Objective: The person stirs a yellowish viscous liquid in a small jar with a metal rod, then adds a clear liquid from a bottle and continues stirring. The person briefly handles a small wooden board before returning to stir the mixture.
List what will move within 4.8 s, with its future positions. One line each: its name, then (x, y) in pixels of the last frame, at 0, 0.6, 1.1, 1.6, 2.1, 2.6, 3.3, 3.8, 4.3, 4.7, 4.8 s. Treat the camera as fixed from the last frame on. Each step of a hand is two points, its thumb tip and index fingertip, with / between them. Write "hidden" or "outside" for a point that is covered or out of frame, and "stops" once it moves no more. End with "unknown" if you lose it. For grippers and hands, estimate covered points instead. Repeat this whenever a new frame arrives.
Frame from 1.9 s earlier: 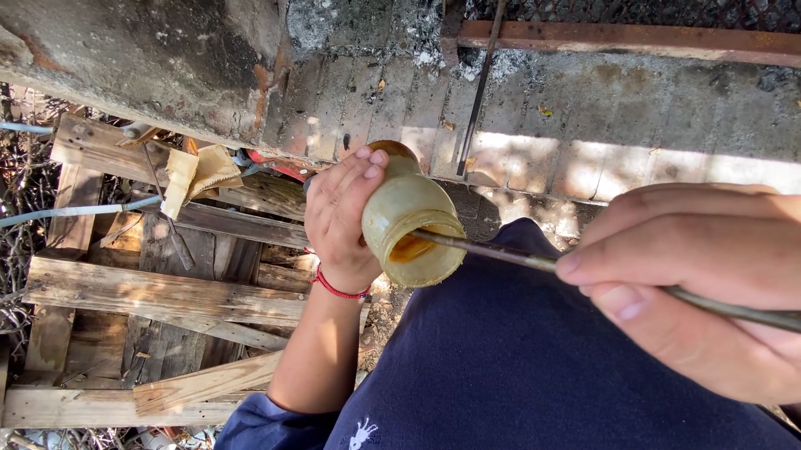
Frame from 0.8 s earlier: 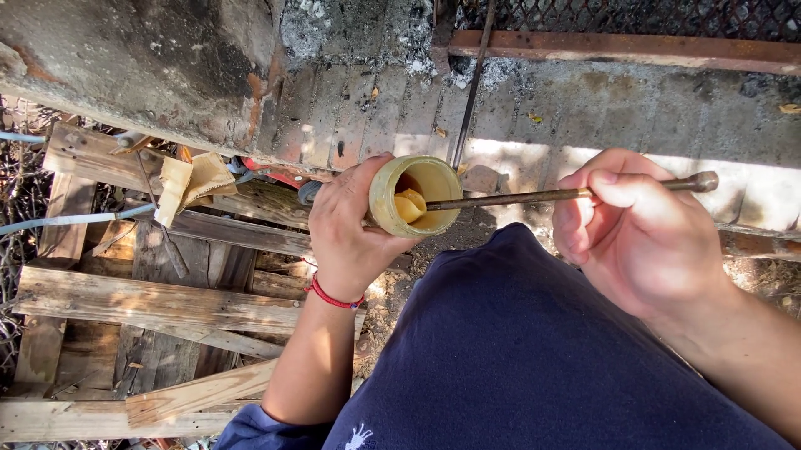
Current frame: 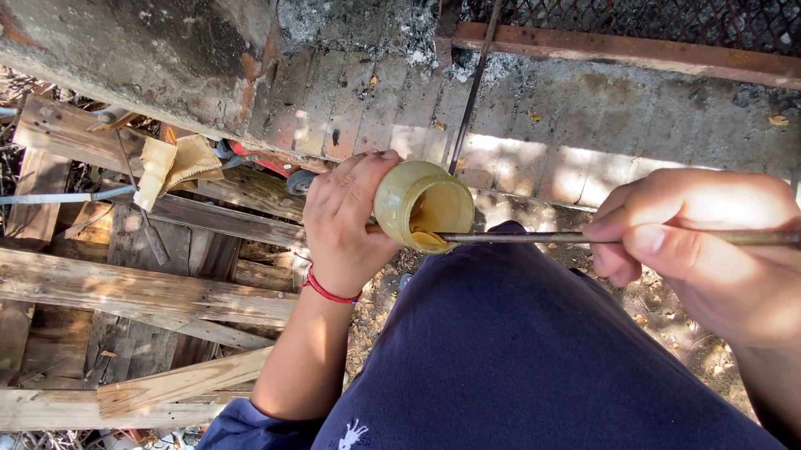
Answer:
small yellowish glass jar: (419, 205) (423, 207) (401, 211) (396, 207) (398, 209) (417, 194) (413, 182) (419, 184) stops
long metal rod: (607, 236) (584, 272) (559, 268) (577, 256) (570, 197) (564, 149) (576, 167) (569, 177) (551, 166) (556, 172) (558, 171)
yellow-orange waxy chunk: (427, 239) (430, 241) (407, 245) (408, 239) (406, 217) (405, 198) (404, 189) (429, 180) (438, 174) (447, 175) (441, 181)
left hand: (415, 201)/(393, 162) (402, 189)/(394, 159) (378, 203)/(369, 170) (372, 202)/(365, 171) (375, 201)/(371, 171) (439, 240)/(409, 163) (436, 221)/(392, 151) (439, 224)/(394, 150) (437, 214)/(396, 149) stops
right hand: (636, 237)/(596, 227) (592, 280)/(557, 272) (571, 279)/(544, 269) (621, 288)/(574, 264) unknown

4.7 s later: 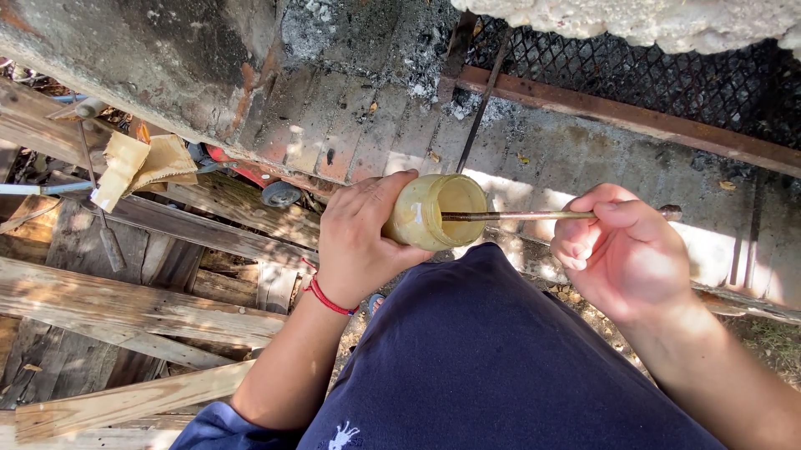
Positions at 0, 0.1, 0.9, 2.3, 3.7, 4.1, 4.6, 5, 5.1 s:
small yellowish glass jar: (433, 211) (432, 212) (428, 214) (347, 219) (409, 189) (405, 183) (396, 182) stops
long metal rod: (559, 215) (560, 215) (557, 221) (504, 335) (572, 189) (593, 180) (601, 182) (622, 186) (629, 186)
yellow-orange waxy chunk: (456, 207) (449, 213) (427, 218) (357, 274) (421, 194) (422, 167) (412, 156) (420, 143) (423, 139)
left hand: (443, 243)/(414, 180) (444, 244)/(413, 180) (447, 254)/(411, 181) (316, 209)/(307, 174) (429, 229)/(394, 155) (437, 228)/(384, 155) (429, 226)/(374, 150) stops
right hand: (604, 213)/(584, 207) (608, 213)/(588, 206) (613, 222)/(594, 216) (553, 413)/(540, 372) (632, 189)/(606, 186) (672, 188)/(635, 177) (693, 200)/(660, 184) (718, 220)/(676, 196) (724, 222)/(683, 199)

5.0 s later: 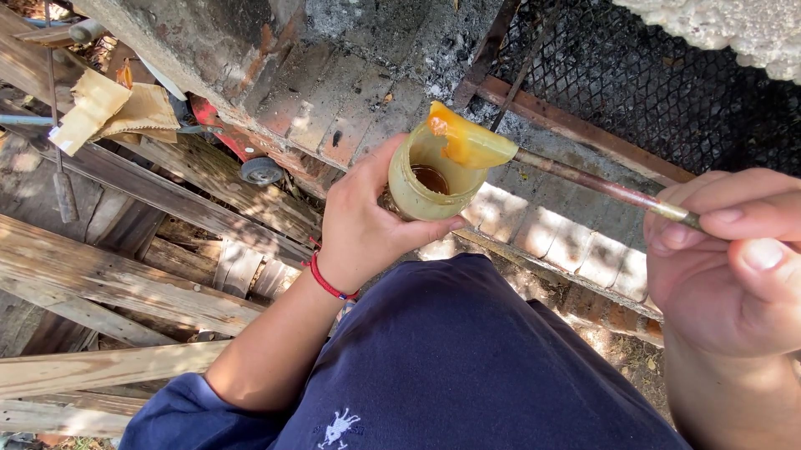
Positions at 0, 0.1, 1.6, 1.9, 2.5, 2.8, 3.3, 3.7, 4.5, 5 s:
long metal rod: (663, 209) (669, 210) (663, 231) (675, 232) (665, 234) (659, 238) (668, 239) (659, 240) (681, 256) (686, 240)
yellow-orange waxy chunk: (471, 139) (474, 136) (471, 151) (478, 152) (472, 152) (466, 162) (472, 162) (458, 186) (484, 197) (483, 168)
left hand: (459, 225)/(418, 140) (460, 225)/(419, 141) (453, 217)/(410, 134) (456, 219)/(412, 138) (456, 223)/(414, 145) (457, 220)/(412, 142) (452, 216)/(412, 140) (443, 209)/(403, 139) (441, 205)/(389, 135) (441, 211)/(396, 142)
right hand: (750, 250)/(714, 224) (753, 253)/(719, 228) (755, 277)/(713, 254) (764, 283)/(724, 259) (752, 280)/(711, 256) (743, 281)/(701, 259) (757, 290)/(717, 265) (751, 275)/(707, 257) (778, 296)/(735, 277) (781, 295)/(740, 271)

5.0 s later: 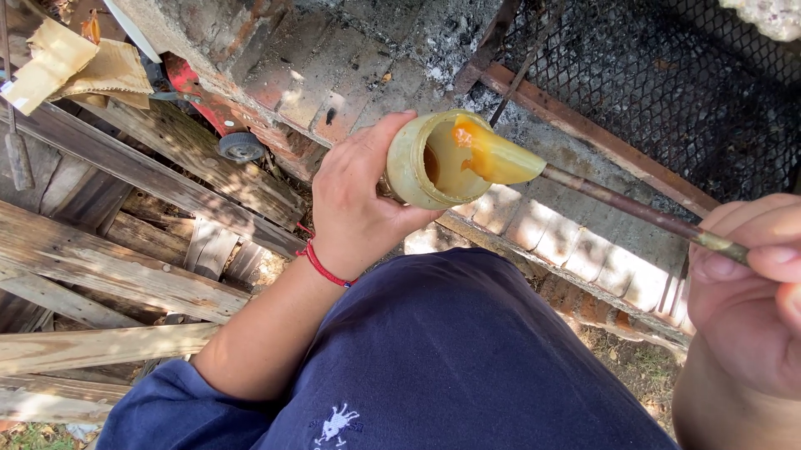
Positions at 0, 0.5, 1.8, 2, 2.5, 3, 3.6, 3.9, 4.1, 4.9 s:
long metal rod: (701, 236) (621, 237) (645, 226) (648, 230) (640, 241) (642, 256) (629, 258) (628, 261) (631, 259) (611, 258)
yellow-orange waxy chunk: (497, 154) (453, 183) (465, 158) (466, 160) (466, 153) (470, 154) (463, 151) (465, 145) (470, 140) (468, 132)
right hand: (792, 293)/(753, 269) (712, 270)/(674, 251) (721, 259)/(696, 239) (725, 264)/(700, 246) (697, 279)/(676, 257) (704, 304)/(676, 281) (681, 305)/(659, 282) (678, 302)/(659, 289) (686, 311)/(664, 289) (655, 300)/(639, 287)

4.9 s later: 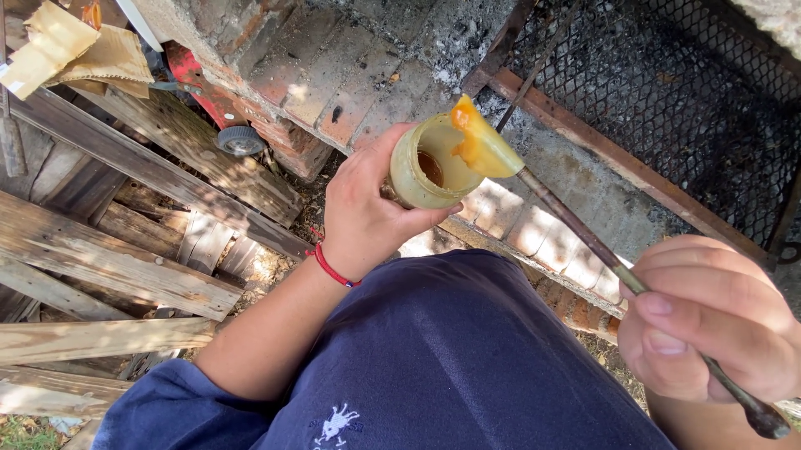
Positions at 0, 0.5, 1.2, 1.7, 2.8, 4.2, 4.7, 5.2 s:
small yellowish glass jar: (436, 162) (435, 161) (433, 158) (433, 160) (433, 158) (436, 165) (349, 177) (273, 205)
long metal rod: (622, 273) (612, 274) (612, 273) (628, 284) (600, 270) (665, 250) (577, 38) outside
yellow-orange waxy chunk: (483, 140) (476, 142) (476, 140) (485, 142) (473, 142) (498, 133) outside outside
left hand: (458, 206)/(422, 131) (457, 205)/(421, 129) (457, 203)/(419, 126) (456, 200)/(423, 126) (457, 200)/(422, 125) (454, 205)/(416, 133) (378, 204)/(330, 146) (308, 225)/(257, 182)
right hand: (666, 315)/(650, 302) (651, 315)/(638, 303) (654, 317)/(639, 303) (666, 319)/(658, 318) (636, 318)/(623, 300) (723, 308)/(700, 287) (609, 48)/(599, 38) outside

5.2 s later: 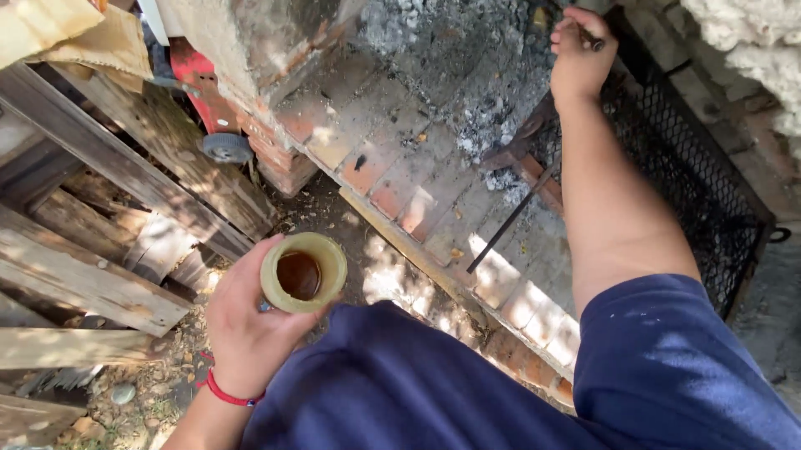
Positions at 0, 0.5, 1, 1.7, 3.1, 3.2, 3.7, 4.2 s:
small yellowish glass jar: (302, 274) (339, 260) (422, 300) outside outside outside outside outside
long metal rod: (573, 30) (645, 102) (657, 425) outside outside outside outside outside
left hand: (335, 300)/(288, 246) (365, 294)/(330, 223) (417, 336)/(434, 263) outside outside outside outside outside
right hand: (573, 23)/(569, 14) (683, 117)/(671, 114) outside outside outside outside outside outside

